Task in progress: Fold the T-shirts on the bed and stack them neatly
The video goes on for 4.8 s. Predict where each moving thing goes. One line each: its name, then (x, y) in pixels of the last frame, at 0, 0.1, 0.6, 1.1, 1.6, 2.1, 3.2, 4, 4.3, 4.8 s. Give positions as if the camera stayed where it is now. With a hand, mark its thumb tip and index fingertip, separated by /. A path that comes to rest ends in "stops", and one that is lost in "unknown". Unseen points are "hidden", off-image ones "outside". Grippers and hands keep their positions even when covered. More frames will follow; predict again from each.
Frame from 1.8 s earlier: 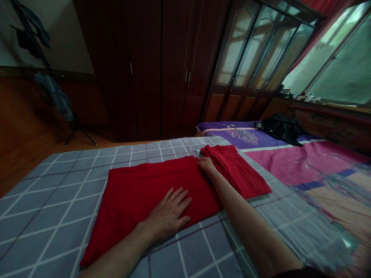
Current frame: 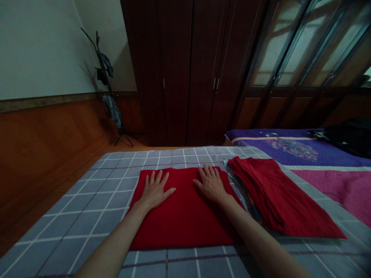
right hand: (193, 182)/(198, 169) (186, 189)/(189, 174) (202, 185)/(206, 173) (203, 185)/(206, 173) (178, 206)/(182, 187) (212, 216)/(216, 194) (212, 218)/(215, 197) (180, 175)/(179, 168) (174, 166)/(172, 166) (183, 155)/(182, 160)

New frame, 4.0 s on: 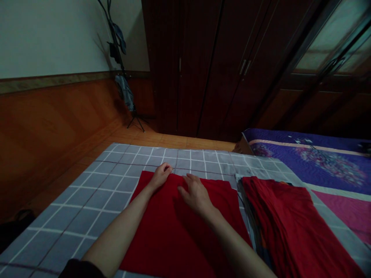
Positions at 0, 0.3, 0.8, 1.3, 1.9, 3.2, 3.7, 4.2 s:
left hand: (172, 167)/(172, 170) (173, 164)/(173, 167) (182, 174)/(181, 167) (177, 168)/(177, 166) (184, 177)/(186, 178) (138, 133)/(134, 134) (129, 193)/(130, 180) (125, 224)/(126, 208)
right hand: (181, 189)/(182, 179) (177, 173)/(175, 172) (188, 164)/(186, 168) (177, 175)/(177, 172) (186, 167)/(186, 168) (179, 169)/(179, 172) (175, 172)/(176, 170) (251, 277)/(248, 262)

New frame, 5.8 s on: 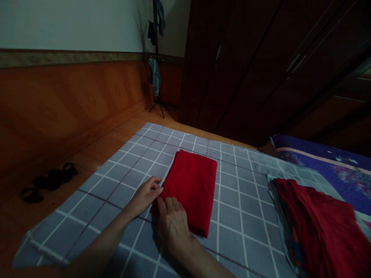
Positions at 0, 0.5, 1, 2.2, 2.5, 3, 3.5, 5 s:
red T-shirt: (191, 188) (188, 187) (187, 189) (186, 193) (185, 193) (184, 189) (186, 190) (184, 187)
left hand: (163, 187)/(162, 182) (166, 197)/(161, 198) (159, 198)/(153, 201) (216, 190)/(220, 174) (215, 184)/(217, 168) (189, 158)/(186, 148) (175, 180)/(176, 167) (180, 188)/(173, 182)
right hand: (163, 215)/(158, 203) (210, 232)/(199, 214) (211, 236)/(205, 224) (199, 243)/(198, 243) (200, 243)/(198, 243) (201, 242)/(199, 245) (205, 240)/(199, 243) (200, 253)/(201, 211)

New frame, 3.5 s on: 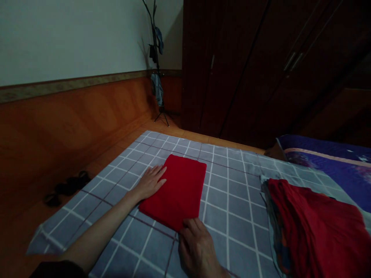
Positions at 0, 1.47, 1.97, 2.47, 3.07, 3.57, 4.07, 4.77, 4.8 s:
red T-shirt: (176, 192) (173, 189) (172, 189) (307, 226) (332, 256) (330, 261) stops
left hand: (164, 181)/(166, 169) (165, 188)/(161, 183) unknown
right hand: (186, 238)/(178, 240) (177, 248)/(184, 210) (210, 221)/(207, 200) outside outside (302, 204)/(311, 192) (274, 191)/(281, 182) (315, 211)/(337, 206) (319, 214)/(343, 209)

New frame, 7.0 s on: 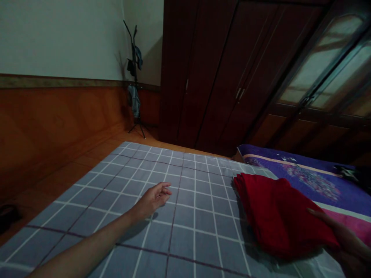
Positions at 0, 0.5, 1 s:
red T-shirt: (281, 212) (130, 191) (62, 227)
stack of folded T-shirts: (281, 220) (162, 182) (117, 190)
orange and blue striped shirt: hidden (132, 158) (103, 165)
light blue T-shirt: hidden (168, 173) (116, 185)
navy T-shirt: hidden (151, 148) (117, 158)
right hand: (304, 207)/(294, 200) (134, 213)/(127, 192) (96, 207)/(104, 194)

